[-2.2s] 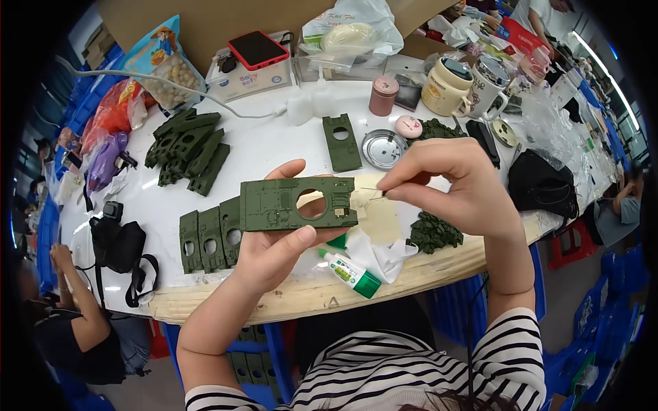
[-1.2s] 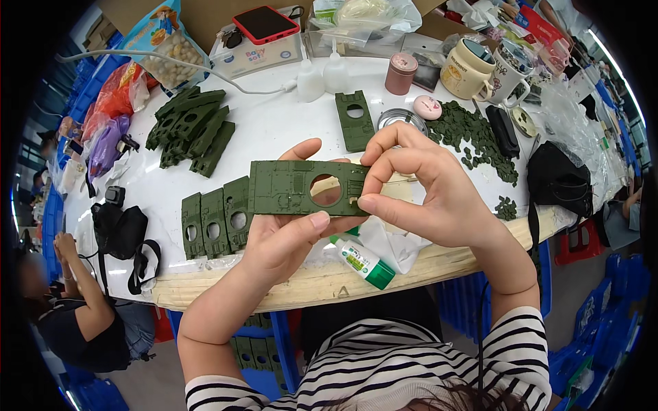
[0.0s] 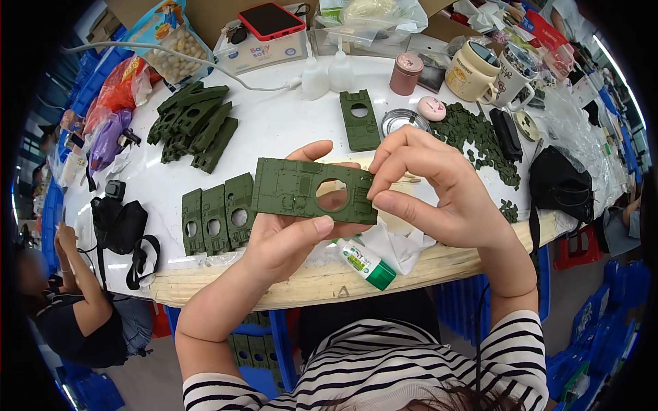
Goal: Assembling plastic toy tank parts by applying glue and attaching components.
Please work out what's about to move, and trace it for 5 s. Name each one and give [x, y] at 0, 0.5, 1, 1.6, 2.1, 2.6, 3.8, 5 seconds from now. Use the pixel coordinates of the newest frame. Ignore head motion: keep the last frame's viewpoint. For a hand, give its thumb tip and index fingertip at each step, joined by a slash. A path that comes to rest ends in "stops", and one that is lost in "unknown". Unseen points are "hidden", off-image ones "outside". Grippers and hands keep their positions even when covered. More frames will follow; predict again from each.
green toy tank hull: [315, 191] [313, 191] [313, 170] [158, 236] [174, 231] [173, 236] stops
green toy tank hull: [240, 210] [240, 210] [240, 210] [240, 210] [240, 210] [240, 210] [332, 177] [325, 203]
left hand: [333, 222]/[324, 141] [329, 221]/[323, 134] [295, 190]/[319, 161] [147, 238]/[149, 224] [165, 235]/[158, 227] [247, 249]/[237, 222] [361, 214]/[319, 133] [352, 234]/[319, 167]
right hand: [381, 209]/[385, 201] [384, 225]/[372, 173] [359, 244]/[363, 164] [374, 208]/[375, 185] [372, 203]/[378, 189] [370, 209]/[376, 197] [449, 130]/[454, 126] [394, 184]/[380, 165]

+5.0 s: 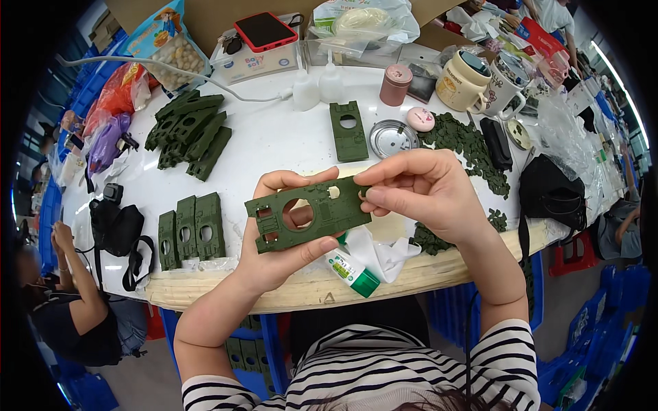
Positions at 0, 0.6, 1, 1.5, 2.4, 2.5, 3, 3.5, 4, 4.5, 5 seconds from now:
green toy tank hull: [308, 214] [310, 227] [312, 231] [312, 234] [313, 234] [318, 228] [321, 233] [324, 236] [331, 239] [331, 240] [332, 245]
small round green plastic hatch: [363, 192] [355, 200] [351, 205] [347, 207] hidden hidden hidden hidden hidden hidden hidden
left hand: [335, 243]/[304, 179] [344, 248]/[313, 198] [346, 249]/[314, 201] [347, 254]/[316, 204] [347, 253]/[317, 203] [346, 250]/[316, 199] [345, 260]/[322, 202] [347, 264]/[327, 204] [348, 275]/[340, 205] [346, 277]/[341, 207] [348, 287]/[349, 207]
right hand: [374, 196]/[361, 177] [364, 203]/[357, 194] [361, 213]/[362, 202] [358, 215]/[358, 208] [356, 209]/[368, 203] [376, 194]/[387, 188] [424, 226]/[433, 217] [422, 226]/[431, 217] [416, 216]/[415, 211] [413, 215]/[408, 207] [411, 214]/[410, 208]

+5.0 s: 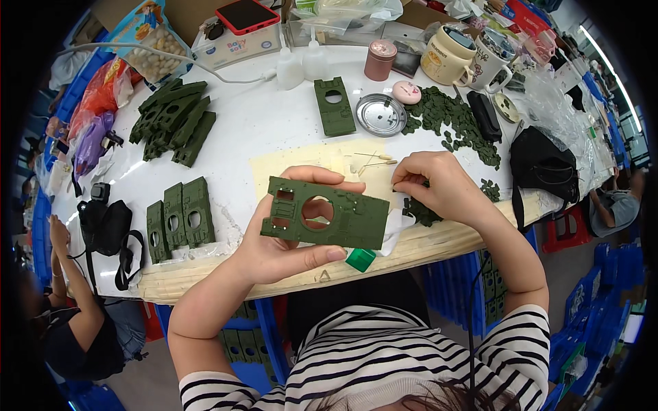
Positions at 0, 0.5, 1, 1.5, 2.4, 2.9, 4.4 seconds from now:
green toy tank hull: [325, 213] [350, 247] [346, 242] [348, 241] [335, 215] stops
small square green plastic cover: [395, 189] [386, 210] [386, 212] [377, 194] [355, 156] [355, 164] [327, 210]
left hand: [344, 259]/[340, 176] [356, 292]/[378, 220] [351, 287]/[372, 216] [355, 279]/[378, 215] [340, 254]/[352, 178] [343, 249]/[351, 177] [349, 248]/[351, 180]
right hand: [402, 186]/[401, 180] [397, 212]/[396, 208] [407, 211]/[405, 202] [418, 208]/[412, 196] [367, 159]/[358, 149] [366, 165]/[358, 162] [343, 214]/[346, 203]

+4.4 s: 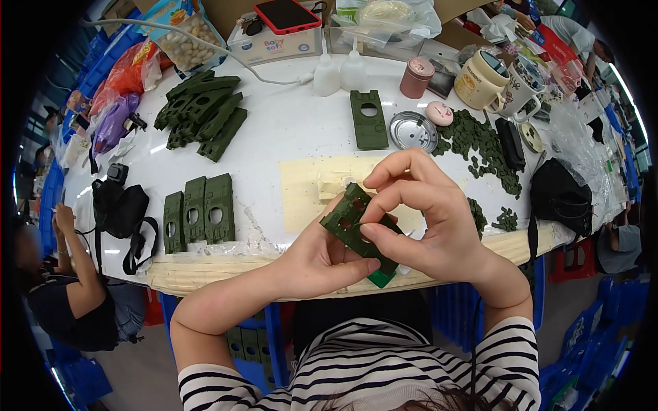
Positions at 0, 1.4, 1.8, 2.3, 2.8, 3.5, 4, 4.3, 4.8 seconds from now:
green toy tank hull: [360, 226] [361, 228] [361, 229] [372, 239] [387, 265] [338, 222] [347, 224] [347, 222] [346, 219]
small green plastic piece: hidden hidden hidden hidden hidden hidden hidden [505, 204] [461, 201]
left hand: [372, 263]/[381, 196] [374, 263]/[382, 201] [374, 262]/[381, 197] [374, 273]/[384, 216] [366, 283]/[398, 263] [357, 261]/[354, 184] [368, 261]/[365, 190] unknown
right hand: [373, 231]/[378, 221] [365, 234]/[371, 224] [364, 235]/[373, 225] [386, 214]/[394, 202] [415, 290]/[371, 209] [462, 204]/[470, 189] [499, 218]/[504, 214] [505, 205]/[514, 202] [471, 208]/[470, 198]

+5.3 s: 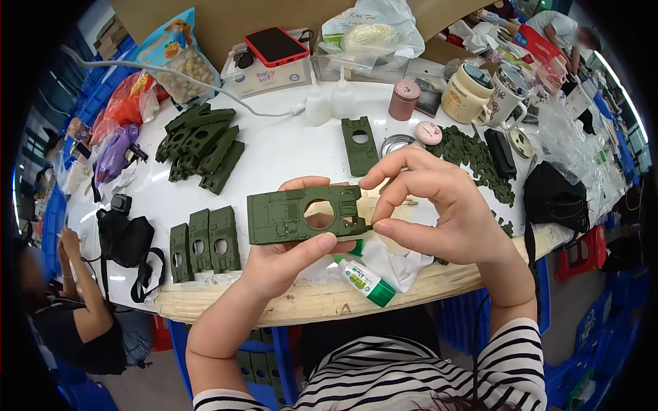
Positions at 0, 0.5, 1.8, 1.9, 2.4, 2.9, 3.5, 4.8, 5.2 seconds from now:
green toy tank hull: [306, 214] [318, 219] [321, 224] [321, 224] [283, 221] [268, 239] [264, 232] [264, 232] [252, 243]
green toy tank hull: [199, 240] [199, 240] [199, 240] [199, 240] [199, 240] [199, 240] [199, 240] [195, 230] [201, 227]
left hand: [334, 236]/[323, 179] [342, 243]/[336, 188] [348, 255]/[344, 193] [348, 255]/[346, 193] [290, 246]/[306, 201] [264, 254]/[265, 225] [282, 246]/[255, 219] [239, 241]/[208, 248] [249, 240]/[220, 253]
right hand: [386, 233]/[388, 223] [377, 236]/[382, 230] [375, 238]/[385, 222] [375, 238]/[384, 222] [401, 187]/[413, 186] [396, 192]/[410, 191] [393, 194]/[406, 193] [391, 200]/[404, 198] [389, 201]/[402, 198]

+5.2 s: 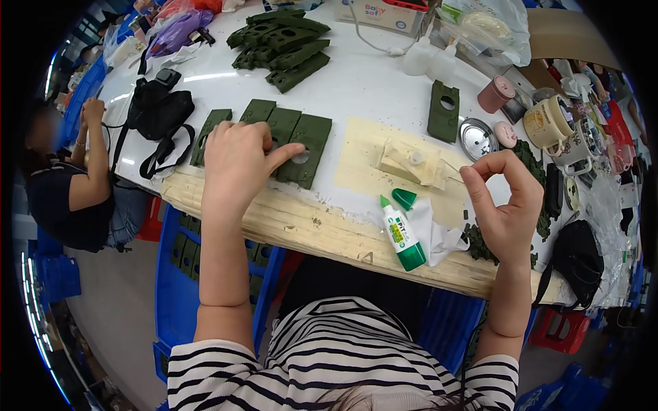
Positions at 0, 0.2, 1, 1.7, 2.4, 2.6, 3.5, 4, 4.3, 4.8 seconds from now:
green toy tank hull: [209, 134] [209, 134] [209, 134] [209, 134] [209, 134] [212, 128] [192, 295] hidden hidden hidden
green toy tank hull: [304, 151] [315, 159] [160, 288] [231, 322] [215, 317] stops
green toy tank hull: [281, 129] [292, 137] [151, 280] [218, 312] [202, 311] stops
green toy tank hull: [255, 114] [269, 117] [141, 274] [205, 303] hidden hidden hidden hidden hidden hidden
left hand: [298, 149]/[260, 151] [310, 154]/[273, 153] [160, 297]/[153, 298] [225, 326]/[214, 324] [207, 140]/[186, 142] [222, 139]/[197, 136] [195, 300]/[182, 290] [211, 281]/[201, 278] outside outside
right hand: [467, 170]/[479, 173] [471, 168]/[483, 171] [484, 163]/[488, 159] [492, 155]/[493, 154] [473, 161]/[482, 165] [473, 159]/[482, 163] [483, 153]/[488, 153] [468, 161]/[478, 165] [473, 157]/[480, 161] [467, 160]/[478, 163]

